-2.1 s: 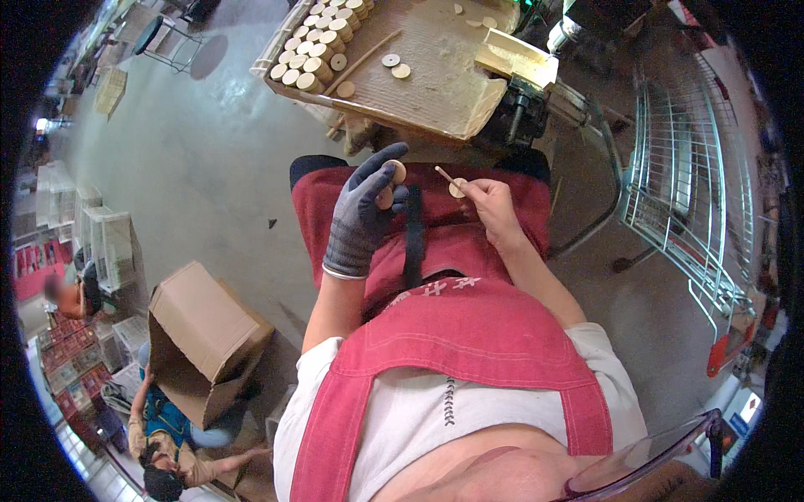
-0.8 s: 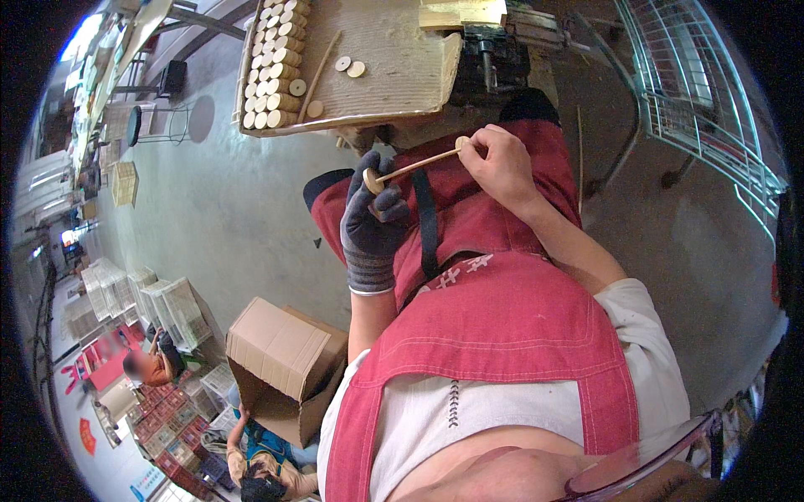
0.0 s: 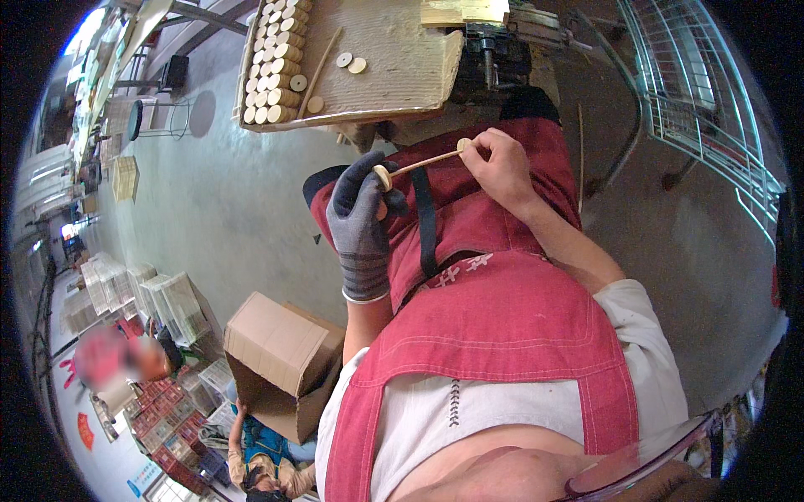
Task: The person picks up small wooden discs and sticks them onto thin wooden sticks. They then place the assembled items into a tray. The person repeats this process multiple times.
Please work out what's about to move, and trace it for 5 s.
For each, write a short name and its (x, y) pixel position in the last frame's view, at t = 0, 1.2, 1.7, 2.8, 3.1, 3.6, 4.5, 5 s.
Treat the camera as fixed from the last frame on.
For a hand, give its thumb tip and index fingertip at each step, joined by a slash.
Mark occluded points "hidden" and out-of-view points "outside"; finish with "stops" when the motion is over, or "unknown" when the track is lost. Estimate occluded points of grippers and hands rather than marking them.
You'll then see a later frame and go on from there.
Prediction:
short wooden dowel: (426, 163) (455, 148) (446, 151) (469, 119) (469, 115) (453, 152) (459, 199) (461, 202)
drilled wooden disc: (382, 177) (443, 124) (408, 157) (423, 161) (426, 166) (410, 160) (435, 162) hidden
drilled wooden disc: (464, 147) (456, 152) (471, 147) (438, 160) (440, 165) (393, 158) hidden hidden
small bunch of wooden discs: (382, 210) hidden (393, 187) (409, 184) (410, 187) (402, 188) hidden hidden
left hand: (389, 189)/(380, 171) (404, 171)/(398, 144) (424, 169)/(394, 134) (436, 171)/(419, 138) (435, 171)/(422, 142) (418, 178)/(417, 159) (433, 165)/(431, 161) (433, 163)/(434, 156)
right hand: (463, 142)/(475, 154) (458, 144)/(454, 157) (468, 140)/(473, 154) (449, 148)/(441, 146) (447, 133)/(442, 137) (462, 170)/(472, 171) (470, 202)/(478, 203) (469, 208)/(477, 204)

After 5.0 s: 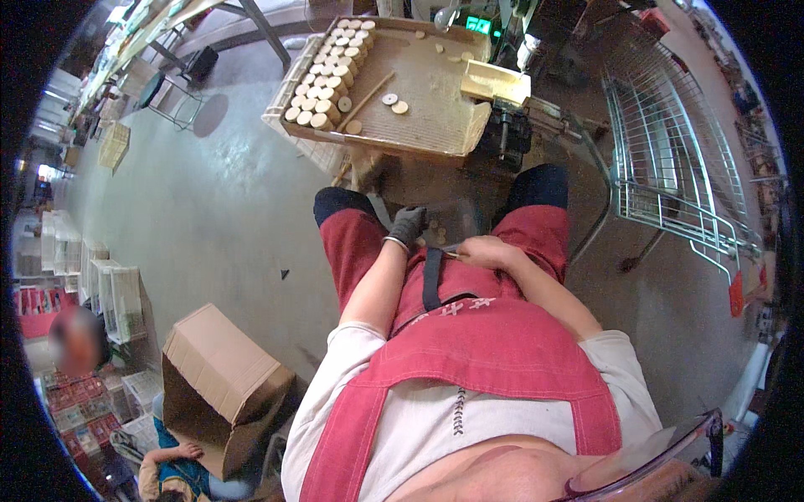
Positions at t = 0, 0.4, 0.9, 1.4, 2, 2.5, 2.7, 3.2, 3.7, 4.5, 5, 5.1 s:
short wooden dowel: (450, 254) (447, 232) (481, 237) (454, 224) (452, 225) (452, 226) (447, 224) (461, 232) (456, 232) (447, 225) (429, 213) (427, 209)
black smartphone: hidden hidden hidden hidden hidden hidden hidden (541, 336) (536, 332) (538, 325) (527, 146) (499, 124)
left hand: (423, 220)/(426, 214) (427, 212)/(424, 210) (480, 236)/(497, 229) (439, 210)/(458, 212) (440, 213)/(458, 216) (436, 212)/(453, 216) (453, 230)/(450, 217) (452, 223)/(465, 218) (445, 221)/(461, 219) (434, 212)/(451, 217) (418, 203)/(431, 202) (416, 201)/(429, 199)
right hand: (458, 259)/(463, 258) (468, 251)/(474, 250) (496, 269)/(499, 267) (531, 312)/(536, 310) (531, 315)/(531, 313) (548, 334)/(546, 328) (548, 332)/(551, 324) (548, 340)/(552, 330) (540, 337)/(544, 329) (555, 334)/(565, 333) (580, 147)/(565, 152) (545, 123)/(535, 131)

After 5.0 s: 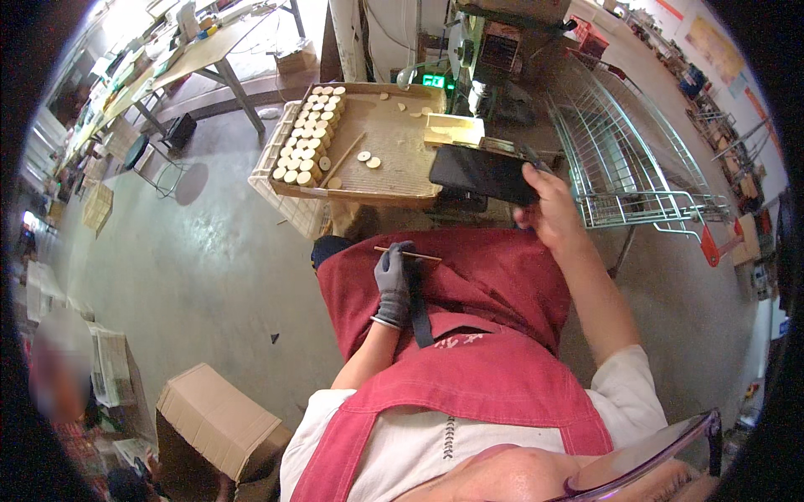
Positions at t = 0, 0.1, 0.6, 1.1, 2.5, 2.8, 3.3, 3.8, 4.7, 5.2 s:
short wooden dowel: (408, 254) (406, 250) (389, 260) (380, 256) (390, 260) (394, 258) (398, 257) (398, 255) (386, 253) (407, 210)
black smartphone: (484, 173) (458, 162) (390, 118) (385, 104) stops
pale wooden disc with hole: (364, 156) (364, 156) (364, 156) (364, 156) (396, 172) hidden hidden hidden hidden hidden
left hand: (398, 246)/(409, 244) (395, 244)/(407, 241) (379, 264)/(388, 261) (372, 264)/(381, 264) (382, 263)/(389, 263) (385, 262)/(392, 261) (388, 262)/(395, 261) (387, 256)/(395, 261) (370, 260)/(381, 261) (333, 216)/(337, 206)
right hand: (527, 164)/(517, 172) (497, 153)/(489, 162) (413, 110)/(414, 117) (405, 100)/(408, 99) (400, 169)/(396, 169) (406, 163)/(399, 163) (408, 167)/(402, 166) (410, 149)/(408, 149) (415, 267)/(412, 260) (433, 247)/(429, 241)

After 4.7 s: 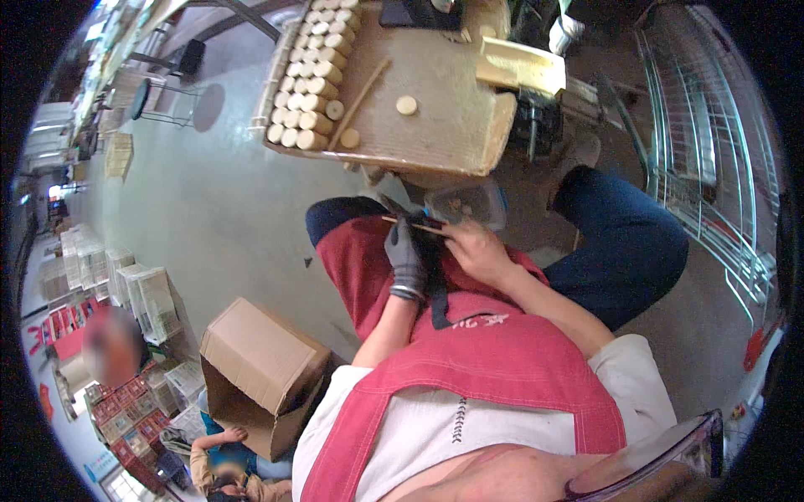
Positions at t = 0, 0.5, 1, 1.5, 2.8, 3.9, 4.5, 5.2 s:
short wooden dowel: (417, 226) (442, 205) (484, 169) (484, 162) (375, 70) stops
long flat bamboo strip: (358, 100) (358, 100) (358, 100) (372, 75) (547, 130) (548, 118) (538, 135) (541, 141)
left hand: (401, 218)/(415, 217) (346, 197)/(351, 178) (352, 108)/(349, 100) (352, 100)/(352, 90) (461, 169)/(463, 146) (430, 176)/(433, 154) (348, 136)/(349, 127) (382, 132)/(374, 122)
right hand: (452, 240)/(450, 228) (473, 245)/(470, 235) (503, 211)/(487, 210) (505, 203)/(490, 202) (530, 171)/(522, 172) (537, 147)/(532, 153) (536, 188)/(529, 188) (539, 190)/(531, 190)

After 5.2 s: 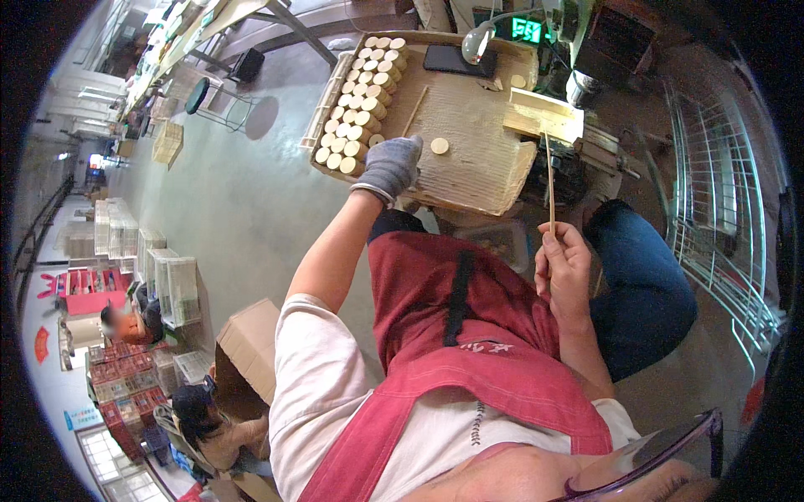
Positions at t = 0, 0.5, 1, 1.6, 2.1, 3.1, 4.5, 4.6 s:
stack of wooden discs: (353, 165) (353, 165) (353, 165) (346, 169) (351, 168) (354, 167) (462, 168) (465, 165)
left hand: (417, 167)/(411, 157) (444, 151)/(430, 137) (369, 155)/(360, 146) (350, 164)/(342, 159) (357, 167)/(344, 160) (365, 169)/(347, 162) (466, 182)/(455, 160) (469, 178)/(456, 155)
right hand: (547, 232)/(541, 231) (547, 230)/(541, 229) (548, 230)/(542, 231) (543, 231)/(537, 231) (542, 232)/(538, 231) (542, 231)/(537, 231) (531, 219)/(537, 197) (541, 215)/(549, 195)

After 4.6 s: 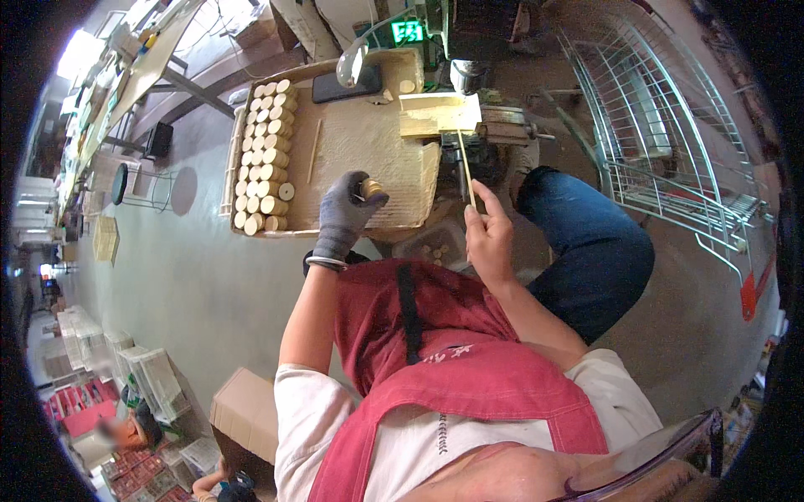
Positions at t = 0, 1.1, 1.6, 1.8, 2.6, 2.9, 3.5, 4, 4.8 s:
long flat bamboo strip: (467, 172) (443, 167) (649, 131) (645, 126) (654, 136) (656, 134) (658, 134) (660, 133) (665, 137)
stack of wooden discs: (371, 190) (389, 181) (447, 119) (446, 113) (451, 111) (457, 109) stops
left hand: (384, 197)/(366, 179) (401, 186)/(389, 169) (458, 123)/(445, 117) (461, 116)/(445, 109) (455, 120)/(446, 103) (463, 119)/(449, 103) (459, 119)/(445, 117) stops
right hand: (464, 211)/(466, 189) (455, 201)/(451, 181) (643, 201)/(643, 162) (651, 186)/(643, 150) (659, 194)/(651, 155) (661, 194)/(652, 158) stops

